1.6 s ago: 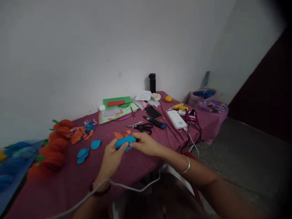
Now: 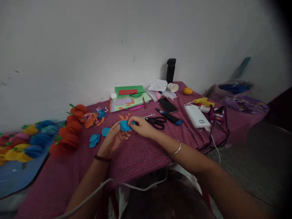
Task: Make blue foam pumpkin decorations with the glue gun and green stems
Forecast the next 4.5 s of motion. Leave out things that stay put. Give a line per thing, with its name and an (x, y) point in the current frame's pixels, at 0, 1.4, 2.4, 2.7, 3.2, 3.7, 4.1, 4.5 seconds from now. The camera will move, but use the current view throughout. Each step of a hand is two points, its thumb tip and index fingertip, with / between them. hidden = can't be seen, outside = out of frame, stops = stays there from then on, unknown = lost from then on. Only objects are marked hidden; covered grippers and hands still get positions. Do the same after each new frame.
left hand: (122, 126)/(126, 124) (127, 129)/(125, 130) (126, 127)/(125, 128) (126, 126)/(125, 128) (126, 126)/(126, 126) (128, 130)/(128, 131) (121, 124)/(124, 129) (123, 129)/(118, 126)
right hand: (130, 126)/(129, 126) (127, 132)/(127, 127) (127, 128)/(130, 129) (127, 128)/(131, 128) (128, 131)/(131, 128) (127, 130)/(131, 129) (130, 125)/(129, 118) (130, 125)/(130, 124)

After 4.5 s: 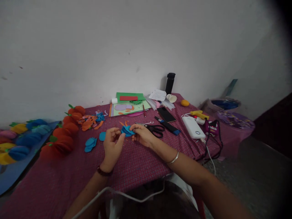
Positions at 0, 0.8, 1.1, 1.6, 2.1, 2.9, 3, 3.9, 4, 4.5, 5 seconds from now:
left hand: (124, 134)/(119, 131) (120, 131)/(121, 133) (119, 130)/(119, 134) (120, 130)/(119, 134) (121, 130)/(121, 131) (123, 130)/(122, 127) (122, 130)/(122, 128) (127, 135)/(120, 124) (128, 134)/(121, 124) (124, 132)/(121, 125) (123, 134)/(125, 132)
right hand: (131, 131)/(131, 130) (126, 139)/(128, 134) (126, 139)/(127, 134) (126, 140)/(129, 137) (126, 142)/(129, 137) (129, 132)/(132, 132) (130, 131)/(132, 131) (125, 137)/(130, 133) (127, 134)/(130, 133) (131, 130)/(135, 131) (130, 128)/(129, 130)

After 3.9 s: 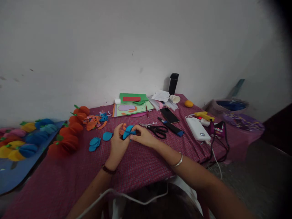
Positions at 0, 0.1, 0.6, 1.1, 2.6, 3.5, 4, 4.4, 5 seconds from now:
blue layered foam pumpkin: (129, 131) (128, 133) (133, 133) (134, 134) (133, 135) stops
left hand: (131, 135)/(123, 124) (131, 134)/(124, 124) (127, 132)/(124, 125) (126, 134)/(128, 133) (132, 137)/(128, 135) (136, 142)/(132, 145) (137, 144)/(132, 145) (137, 143)/(133, 144) (134, 138)/(133, 142)
right hand: (129, 137)/(133, 134) (130, 135)/(133, 134) (134, 130)/(138, 131) (133, 129)/(132, 131) (134, 131)/(132, 133) (133, 134)/(133, 134) stops

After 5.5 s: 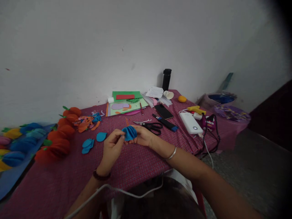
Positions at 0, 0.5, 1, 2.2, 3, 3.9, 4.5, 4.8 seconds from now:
left hand: (126, 136)/(125, 135) (130, 140)/(127, 141) (129, 140)/(127, 143) (123, 134)/(125, 140) (129, 142)/(130, 140) (131, 141)/(127, 140) (126, 136)/(127, 139) (125, 137)/(126, 138)

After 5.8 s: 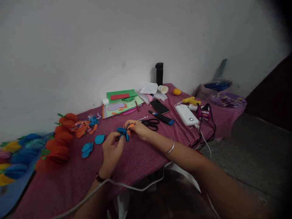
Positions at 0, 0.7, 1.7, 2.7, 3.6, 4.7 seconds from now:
left hand: (123, 137)/(123, 138) (119, 139)/(123, 139) (127, 139)/(123, 140) (120, 138)/(120, 140) (123, 138)/(121, 139) (116, 132)/(118, 134)
right hand: (127, 130)/(126, 128) (128, 133)/(126, 130) (126, 134)/(124, 130) (126, 133)/(124, 131) (126, 135)/(124, 134) (126, 130)/(126, 130)

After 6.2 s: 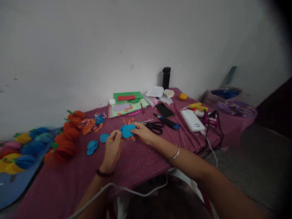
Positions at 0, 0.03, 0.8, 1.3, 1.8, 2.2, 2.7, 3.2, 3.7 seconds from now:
right hand: (129, 131)/(130, 130) (129, 131)/(130, 130) (129, 133)/(128, 131) (128, 135)/(127, 133) (129, 136)/(128, 137) (129, 134)/(130, 136) (128, 133)/(130, 136) (129, 133)/(130, 128) (130, 134)/(131, 137)

